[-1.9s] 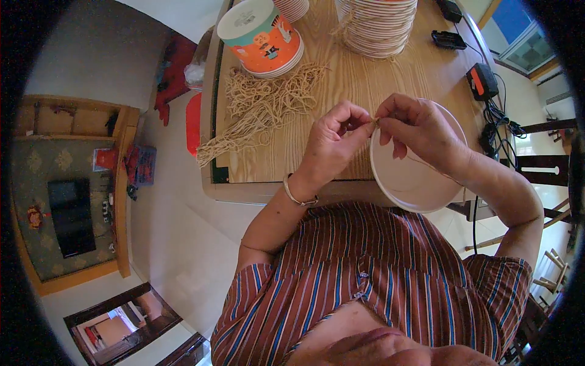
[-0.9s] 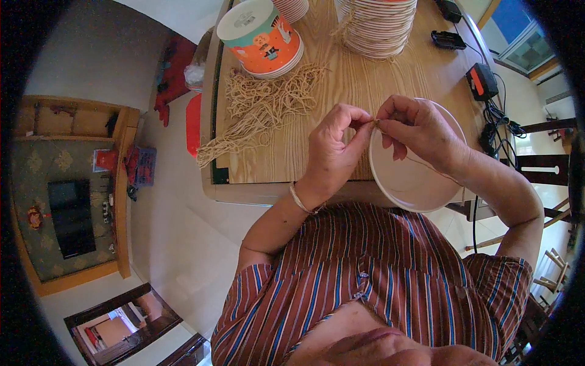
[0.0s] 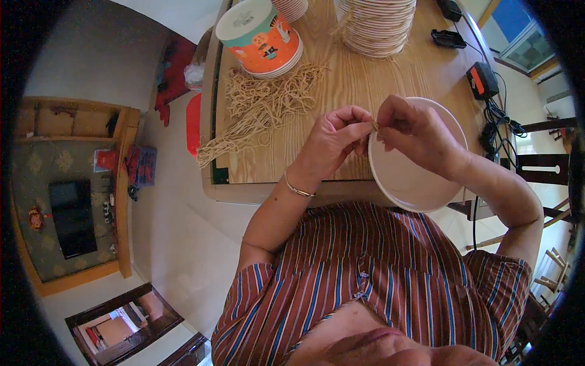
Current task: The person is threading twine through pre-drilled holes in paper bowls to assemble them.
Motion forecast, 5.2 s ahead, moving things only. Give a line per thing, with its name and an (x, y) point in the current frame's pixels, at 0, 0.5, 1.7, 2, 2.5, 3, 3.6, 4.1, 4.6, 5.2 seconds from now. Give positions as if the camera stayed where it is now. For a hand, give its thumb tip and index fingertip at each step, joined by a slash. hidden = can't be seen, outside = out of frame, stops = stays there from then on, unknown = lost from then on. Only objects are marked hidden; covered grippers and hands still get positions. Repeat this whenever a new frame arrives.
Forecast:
orange paper bowl: (418, 159) (418, 159) (416, 159) (417, 161) (420, 154) (416, 153) (416, 151) (415, 150) (422, 152) (430, 148)
piece of twine: (376, 126) (376, 124) (377, 125) (376, 127) (373, 129) (371, 124) (373, 130) (385, 119) (390, 131) (397, 112)
left hand: (366, 123)/(368, 121) (367, 123)/(369, 120) (371, 130)/(368, 125) (367, 132)/(362, 130) (365, 140)/(365, 132) (366, 129)/(369, 118) (371, 138)/(368, 132) (362, 133)/(361, 127) (373, 146)/(371, 140) (372, 147)/(368, 124)
right hand: (382, 133)/(385, 127) (377, 133)/(382, 126) (389, 128)/(389, 123) (390, 129)/(391, 121) (377, 131)/(380, 124) (377, 120)/(378, 116) (379, 127)/(379, 123) (402, 120)/(402, 112) (407, 124)/(414, 119) (417, 107)/(419, 103)

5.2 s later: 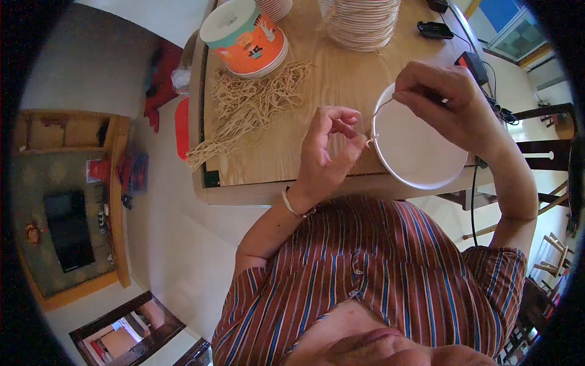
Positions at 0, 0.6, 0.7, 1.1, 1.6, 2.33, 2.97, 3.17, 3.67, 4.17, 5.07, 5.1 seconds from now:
orange paper bowl: (420, 139) (387, 135) (377, 134) (369, 132) (370, 134) (368, 139) (362, 135) (361, 137) (340, 49) hidden outside outside
piece of twine: (384, 103) (380, 81) (379, 78) (369, 74) (411, 97) (422, 143) (418, 138) (415, 141) hidden hidden hidden hidden
left hand: (361, 141)/(355, 118) (339, 123)/(337, 119) (329, 122)/(327, 120) (312, 110)/(307, 110) (314, 121)/(311, 117) (313, 124)/(308, 131) (300, 122)/(298, 125) (309, 127)/(302, 131) (264, 85)/(252, 77) unknown
right hand: (404, 98)/(407, 93) (398, 72)/(405, 70) (393, 65)/(400, 63) (368, 81)/(369, 85) (410, 96)/(434, 97) (425, 146)/(426, 149) (418, 132)/(426, 135) (411, 135)/(422, 141) (424, 58)/(430, 61) unknown

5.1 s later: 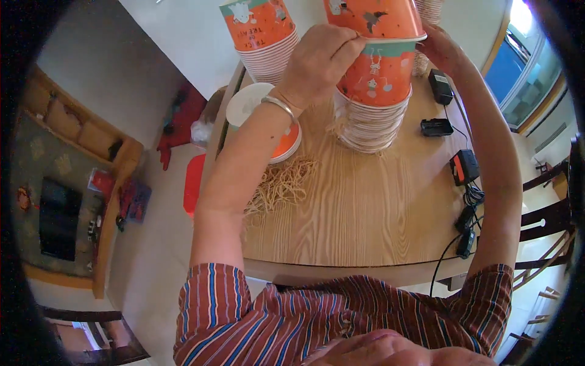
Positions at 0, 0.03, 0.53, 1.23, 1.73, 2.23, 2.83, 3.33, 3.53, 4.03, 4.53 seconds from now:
orange paper bowl: (375, 16) (376, 19) (374, 40) (373, 47) (374, 52) (374, 57) (372, 58) (367, 58) stops
piece of twine: hidden hidden (380, 75) (379, 90) (378, 96) (377, 100) (372, 107) (362, 108) stops
left hand: (349, 52)/(358, 44) (350, 56)/(360, 48) (340, 77)/(350, 71) (343, 90)/(343, 83) (342, 97)/(346, 92) (342, 102)/(347, 96) (340, 104)/(344, 97) (342, 109)/(338, 95) (352, 113)/(356, 105) (341, 118)/(345, 109) (347, 115)/(349, 109)
right hand: (419, 21)/(400, 20) (420, 23)/(401, 22) (416, 46)/(404, 38) (413, 53)/(402, 44) (413, 58)/(400, 50) (410, 61)/(399, 55) (406, 64)/(398, 58) stops

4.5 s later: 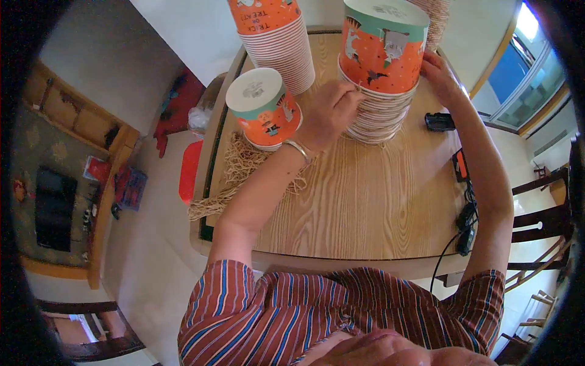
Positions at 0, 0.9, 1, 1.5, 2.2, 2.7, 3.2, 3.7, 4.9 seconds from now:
piece of twine: (373, 97) (373, 95) (373, 95) (380, 86) (379, 80) (365, 101) (368, 108) hidden hidden
orange paper bowl: (262, 107) (262, 107) (262, 107) (262, 107) (262, 107) (262, 107) (262, 107) (262, 107) (271, 94)
left hand: (356, 103)/(360, 97) (352, 104)/(355, 96) (352, 103)/(354, 98) (348, 86)/(347, 78) (346, 76)/(343, 70) (345, 105)/(344, 95) (353, 112)/(348, 102) (303, 87)/(298, 79) (273, 81)/(243, 50)
right hand: (415, 59)/(405, 50) (416, 58)/(405, 48) (416, 59)/(405, 49) (415, 60)/(405, 50) (410, 60)/(401, 50) (409, 60)/(400, 52) (411, 60)/(403, 53) (436, 91)/(432, 91) (304, 139)/(304, 130)

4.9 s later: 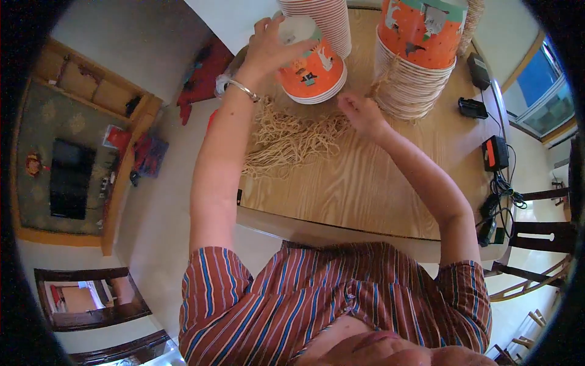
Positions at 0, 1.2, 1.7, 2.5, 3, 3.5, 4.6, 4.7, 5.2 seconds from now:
orange paper bowl: (308, 60) (234, 30) (266, 21) (259, 124) (350, 169) (393, 193) (382, 196) stops
orange trick-or-treat paper bowl: hidden (284, 54) (306, 64) (313, 74) stops
piece of twine: hidden hidden hidden hidden hidden hidden (277, 175) (277, 192) (342, 174)
left hand: (310, 48)/(278, 16) (197, 8)/(196, 5) (249, 1)/outside (183, 110)/(226, 84) (291, 151)/(324, 144) (311, 191)/(316, 185) (271, 179)/(269, 181) (269, 167)/(269, 168) (326, 165)/(323, 158)
right hand: (339, 111)/(338, 101) (342, 78)/(336, 76) (339, 93)/(337, 94) (347, 103)/(350, 72) (362, 111)/(358, 100) (371, 148)/(366, 145) (341, 206)/(336, 197) (331, 213)/(326, 205) (342, 130)/(318, 158)

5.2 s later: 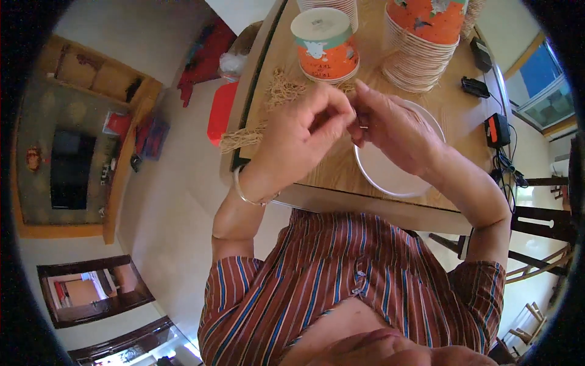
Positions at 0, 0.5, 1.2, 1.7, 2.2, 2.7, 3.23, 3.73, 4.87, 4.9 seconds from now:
piece of twine: (362, 127) (391, 147) (406, 164) (411, 173) (408, 182) (411, 181) (412, 179) (412, 180) (418, 182) (417, 183)
left hand: (346, 118)/(343, 111) (375, 194)/(373, 187) (390, 234)/(394, 226) (354, 104)/(360, 127) (381, 115)/(381, 130) (375, 106)/(368, 121) (371, 115)/(370, 113) (370, 117)/(369, 115) (368, 126)/(366, 123) (368, 125)/(367, 122)
right hand: (361, 85)/(337, 113) (386, 66)/(373, 78) (391, 72)/(379, 87) (384, 120)/(376, 71) (376, 136)/(370, 89) (387, 126)/(387, 110) (386, 114)/(386, 120) (385, 125)/(390, 119) (382, 133)/(385, 130) (383, 132)/(385, 128)

